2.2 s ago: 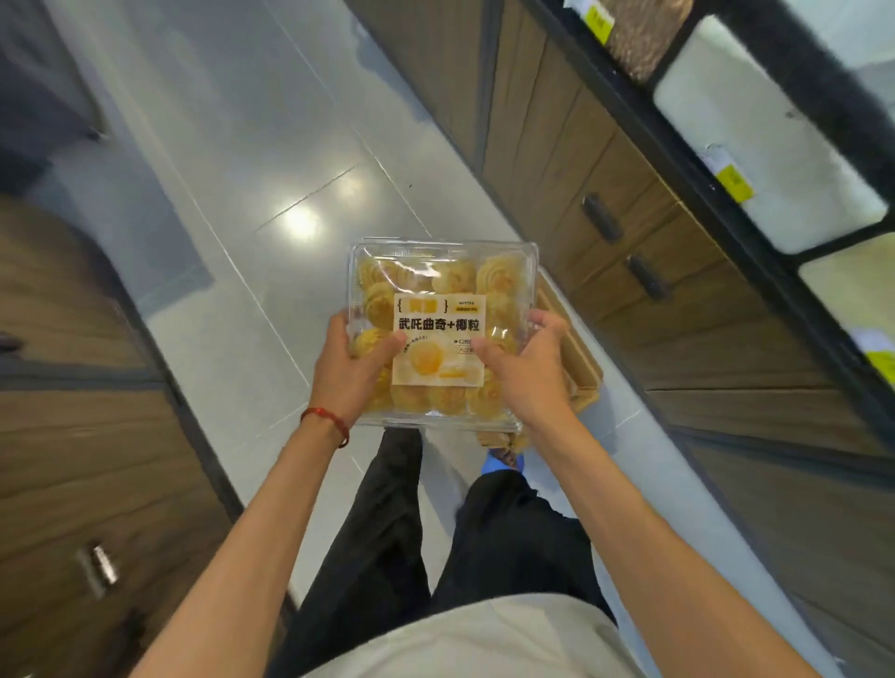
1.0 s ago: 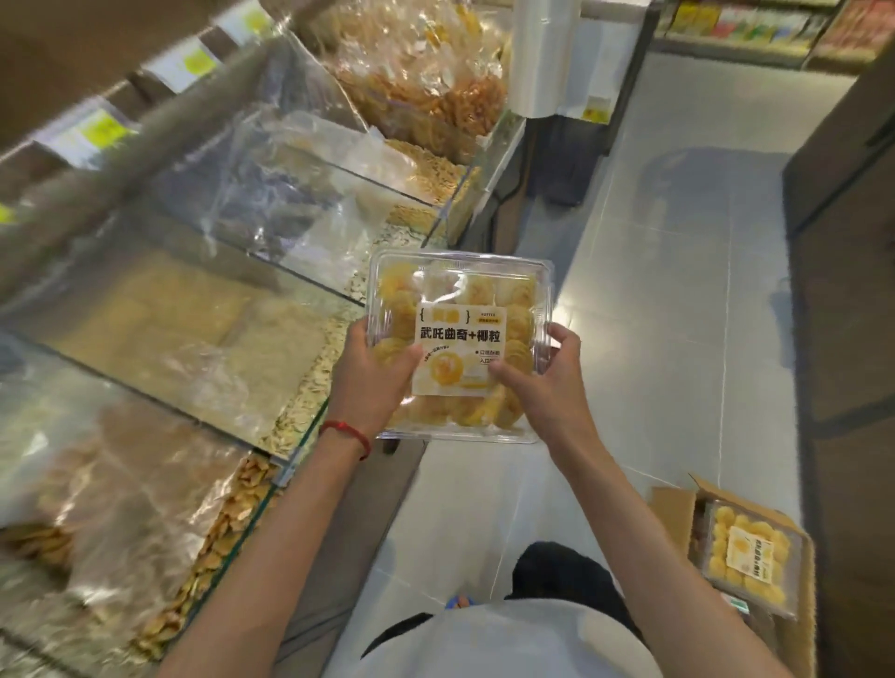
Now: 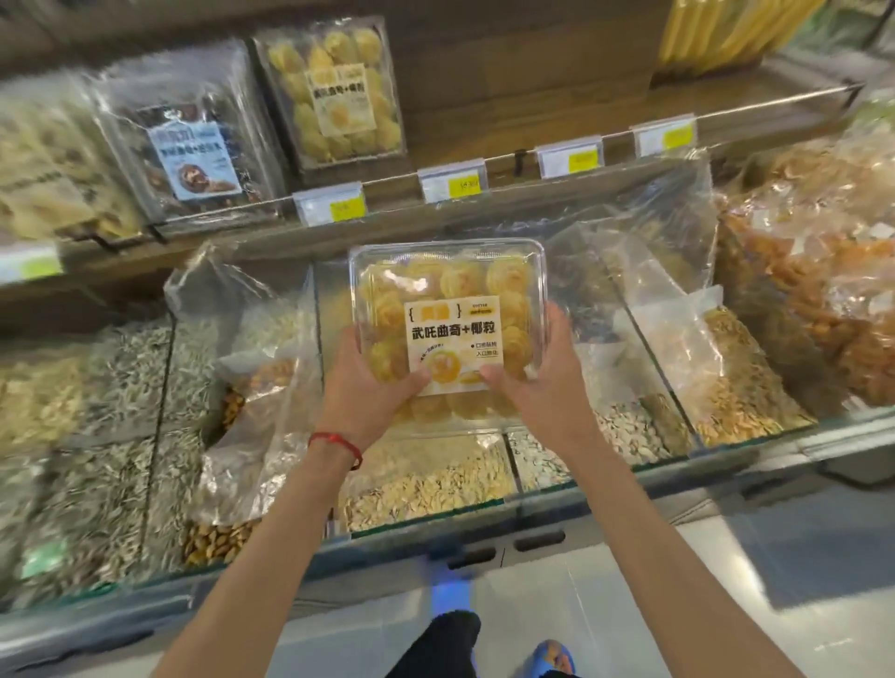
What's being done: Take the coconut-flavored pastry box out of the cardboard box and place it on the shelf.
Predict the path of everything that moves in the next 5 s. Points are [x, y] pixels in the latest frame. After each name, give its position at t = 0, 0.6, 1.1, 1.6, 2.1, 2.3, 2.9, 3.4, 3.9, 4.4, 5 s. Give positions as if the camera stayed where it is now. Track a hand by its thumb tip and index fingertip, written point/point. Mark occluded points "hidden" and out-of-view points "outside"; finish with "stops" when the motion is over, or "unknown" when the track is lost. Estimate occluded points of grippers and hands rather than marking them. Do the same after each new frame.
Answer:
clear box of yellow coconut cookies: [450, 335] [342, 154] [343, 88] [345, 113] [344, 116] [344, 116] [344, 116] hidden hidden hidden hidden
left hand: [430, 369]/[381, 327] [328, 185]/[277, 153] [331, 115]/[285, 91] [330, 137]/[264, 103] [350, 159]/[289, 116] [379, 171]/[339, 136] [552, 336]/[546, 303] [624, 588]/[654, 556] outside unknown
right hand: [482, 371]/[524, 305] [360, 178]/[416, 120] [374, 120]/[401, 56] [366, 132]/[406, 77] [381, 154]/[413, 101] [405, 176]/[423, 136] [568, 342]/[567, 317] outside/[685, 656] outside unknown

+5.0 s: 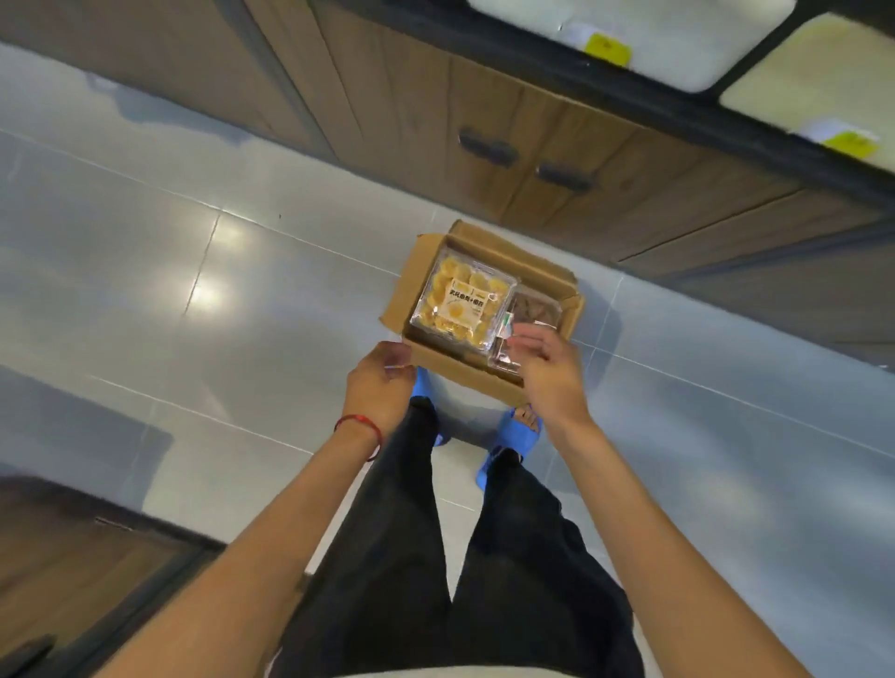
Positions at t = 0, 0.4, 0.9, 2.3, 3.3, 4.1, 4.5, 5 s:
clear box of yellow coconut cookies: [463, 301] [463, 301] [467, 299] [491, 370] outside outside hidden hidden
left hand: [407, 361]/[412, 351] [423, 322]/[427, 312] [444, 304]/[435, 278] [470, 391]/[439, 386] outside outside unknown
right hand: [515, 346]/[510, 327] [504, 324]/[501, 316] [486, 310]/[507, 307] [511, 368]/[534, 333] outside outside unknown

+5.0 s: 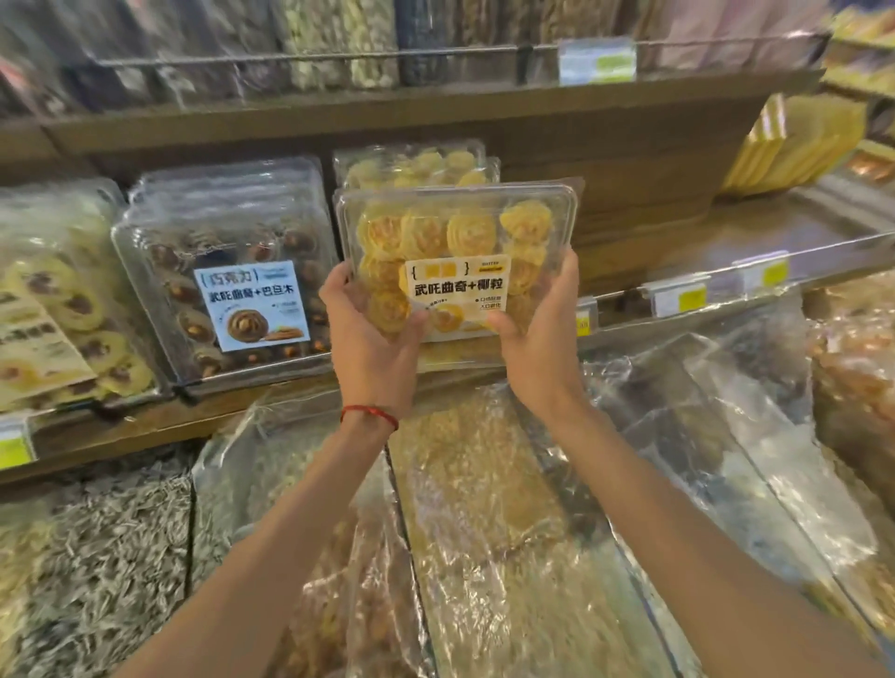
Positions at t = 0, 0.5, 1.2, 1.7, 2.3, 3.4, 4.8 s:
clear box of yellow coconut cookies: [456, 275] [439, 248] [434, 254] [443, 262] stops
left hand: [427, 309]/[355, 266] [415, 275]/[366, 252] [409, 306]/[349, 259] [462, 382]/[446, 331] outside unknown
right hand: [489, 308]/[558, 239] [467, 270]/[516, 211] [471, 278]/[521, 227] [524, 374]/[527, 337] outside unknown

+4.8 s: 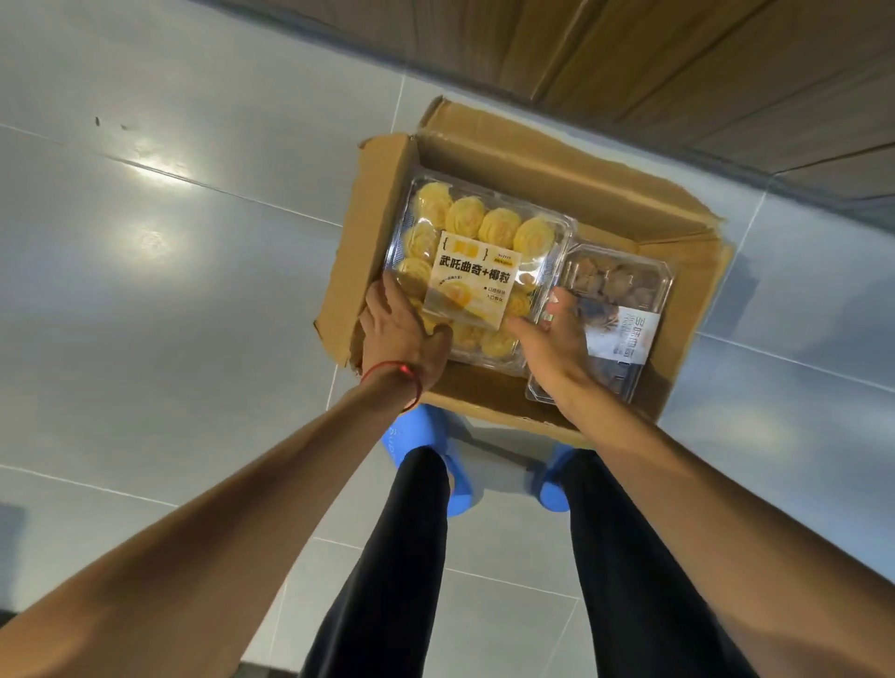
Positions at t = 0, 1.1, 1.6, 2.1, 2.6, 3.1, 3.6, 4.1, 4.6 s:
clear box of yellow coconut cookies: [474, 273] [499, 359] outside hidden hidden hidden hidden hidden hidden
left hand: [443, 326]/[388, 268] [401, 375]/[379, 377] outside unknown
right hand: [494, 309]/[537, 289] [559, 381]/[613, 313] outside unknown

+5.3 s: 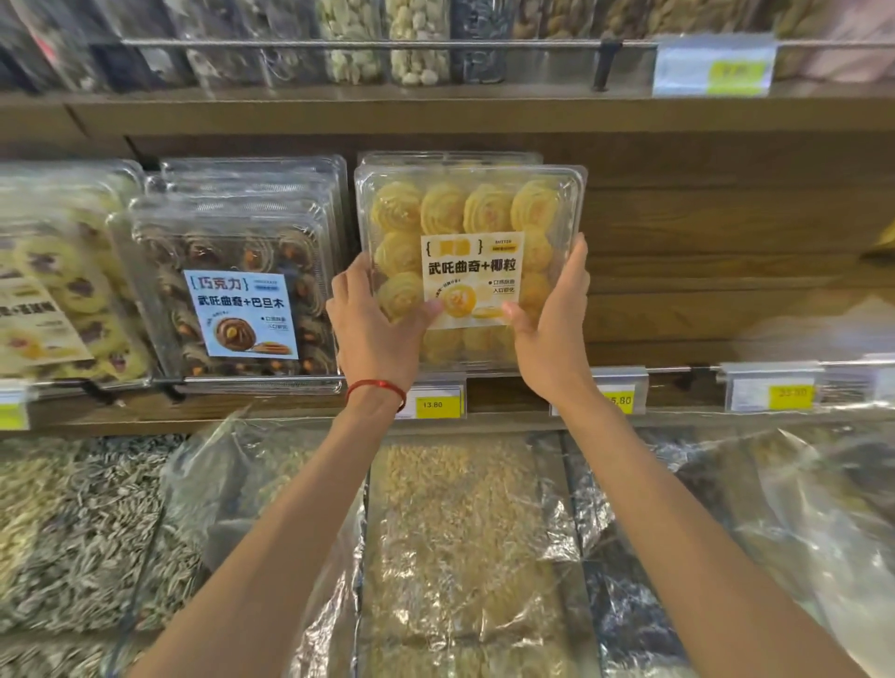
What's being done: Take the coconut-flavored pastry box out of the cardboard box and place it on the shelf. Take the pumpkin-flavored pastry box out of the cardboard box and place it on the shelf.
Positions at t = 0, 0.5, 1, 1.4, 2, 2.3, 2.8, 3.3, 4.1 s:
clear box of yellow coconut cookies: [470, 266] [476, 283] [454, 297] [455, 302] [455, 302] [455, 302] hidden hidden hidden
left hand: [441, 300]/[379, 261] [435, 314]/[360, 260] [421, 338]/[341, 296] [416, 391]/[362, 330] [503, 615]/[512, 548] outside unknown
right hand: [510, 306]/[578, 240] [504, 327]/[578, 274] [494, 353]/[567, 275] [514, 367]/[566, 298] [579, 640]/[590, 590] outside unknown

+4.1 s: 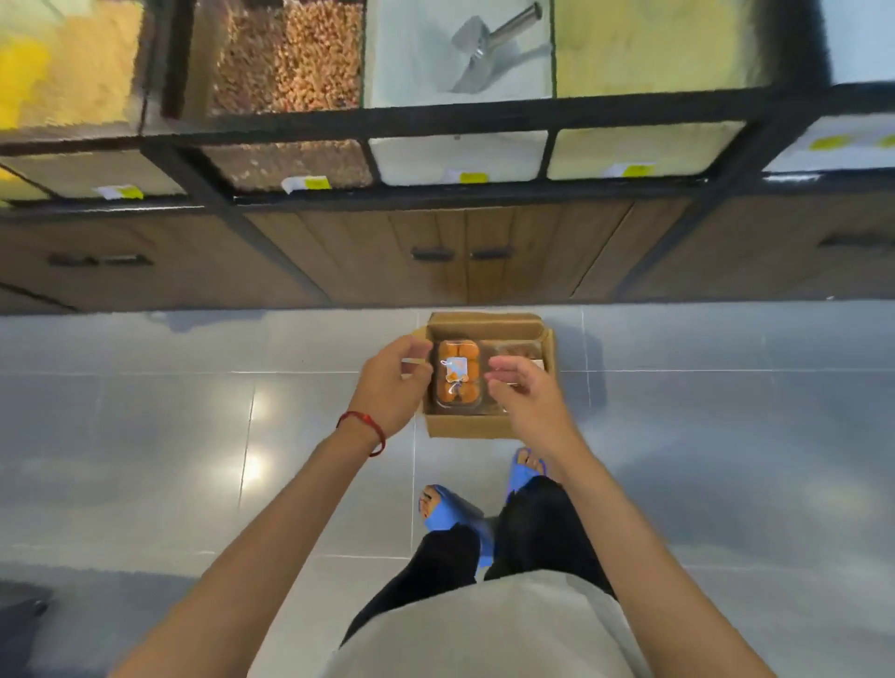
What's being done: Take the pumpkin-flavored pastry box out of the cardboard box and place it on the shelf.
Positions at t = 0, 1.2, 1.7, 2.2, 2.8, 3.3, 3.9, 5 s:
orange pumpkin pastry box with blue label: [457, 372] [457, 372] [457, 372] [461, 372] [458, 373] [455, 380] [377, 418] outside
left hand: [421, 362]/[427, 347] [435, 315]/[443, 321] [450, 353]/[457, 346] [460, 365]/[465, 344] [461, 363]/[463, 342] [458, 368]/[464, 344] [380, 402]/[432, 370] outside
right hand: [490, 381]/[487, 362] [454, 366]/[460, 364] [453, 380]/[467, 391] [460, 374]/[470, 401] [456, 379]/[473, 405] [453, 395]/[474, 424] [355, 441]/[374, 485] outside

